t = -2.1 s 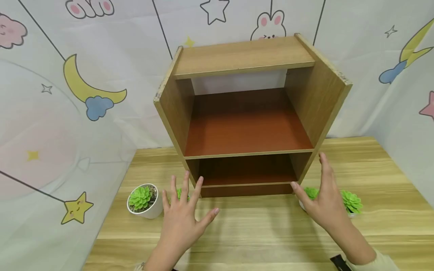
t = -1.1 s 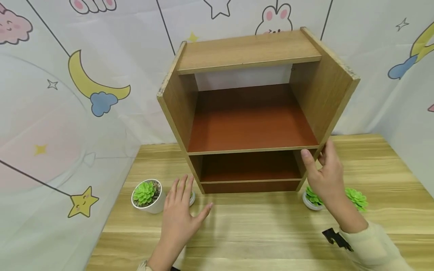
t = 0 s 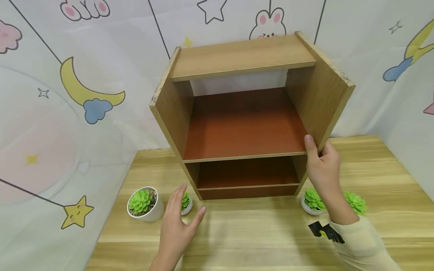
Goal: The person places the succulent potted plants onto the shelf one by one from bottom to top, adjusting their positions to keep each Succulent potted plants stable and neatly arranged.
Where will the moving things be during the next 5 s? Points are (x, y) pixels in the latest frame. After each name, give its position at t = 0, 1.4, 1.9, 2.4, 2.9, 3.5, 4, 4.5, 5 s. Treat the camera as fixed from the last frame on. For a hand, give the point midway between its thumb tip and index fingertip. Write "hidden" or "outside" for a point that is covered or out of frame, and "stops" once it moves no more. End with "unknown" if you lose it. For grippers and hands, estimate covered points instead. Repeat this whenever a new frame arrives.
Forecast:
left hand: (193, 195) (160, 200) (145, 199) (141, 200) (140, 201) (137, 201) (136, 205) (137, 207) (143, 206)

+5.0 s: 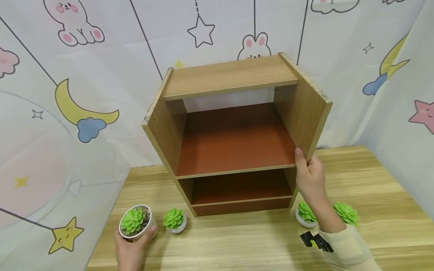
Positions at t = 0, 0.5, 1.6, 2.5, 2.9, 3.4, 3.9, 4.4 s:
large succulent in white pot: (137, 223) (137, 223) (137, 223) (137, 224) (137, 225) (135, 226) (133, 228) (131, 229)

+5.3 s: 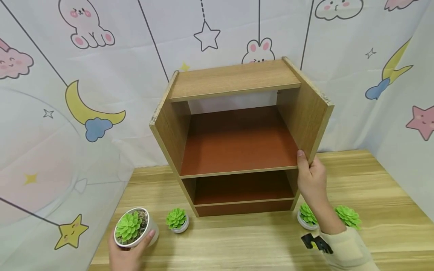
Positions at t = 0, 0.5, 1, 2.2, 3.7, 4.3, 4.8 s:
large succulent in white pot: (134, 228) (137, 228) (139, 228) (149, 228) (168, 229) (174, 231) (182, 229)
left hand: (135, 225) (138, 225) (142, 225) (150, 226) (168, 228) (175, 230) (183, 229)

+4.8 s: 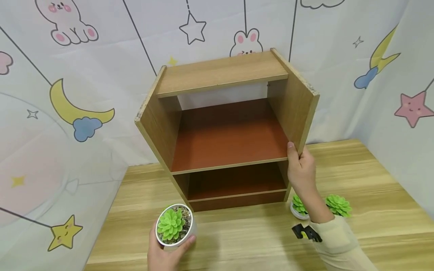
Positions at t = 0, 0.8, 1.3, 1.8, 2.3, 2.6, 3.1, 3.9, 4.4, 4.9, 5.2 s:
large succulent in white pot: (176, 225) (178, 223) (180, 223) (179, 222) (183, 218) (186, 216) (188, 211) (194, 206) (195, 204) (197, 203) (198, 202)
left hand: (176, 225) (178, 222) (180, 221) (178, 222) (182, 218) (185, 214) (188, 210) (193, 204) (195, 203) stops

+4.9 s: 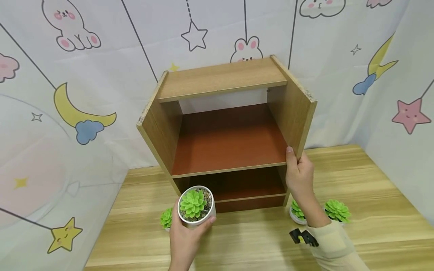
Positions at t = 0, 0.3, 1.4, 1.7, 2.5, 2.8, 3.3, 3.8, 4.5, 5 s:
large succulent in white pot: (197, 206) (197, 205) (200, 200) (199, 200) (199, 198) (200, 197) (200, 195) (199, 192) (201, 189) (204, 187)
left hand: (195, 205) (196, 204) (199, 199) (199, 199) (199, 197) (199, 196) (200, 193) (199, 190) (200, 186) (202, 183)

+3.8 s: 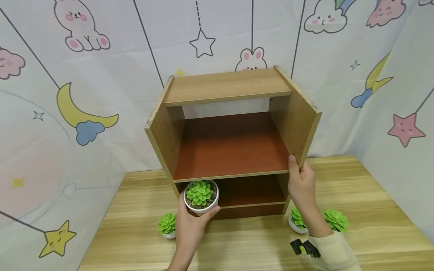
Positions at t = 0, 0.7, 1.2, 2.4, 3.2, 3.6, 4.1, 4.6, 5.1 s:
large succulent in white pot: (201, 197) (203, 194) (206, 192) stops
left hand: (201, 195) (202, 191) (204, 187) (207, 185) (206, 185) (207, 185) (206, 184) (205, 186) (203, 188)

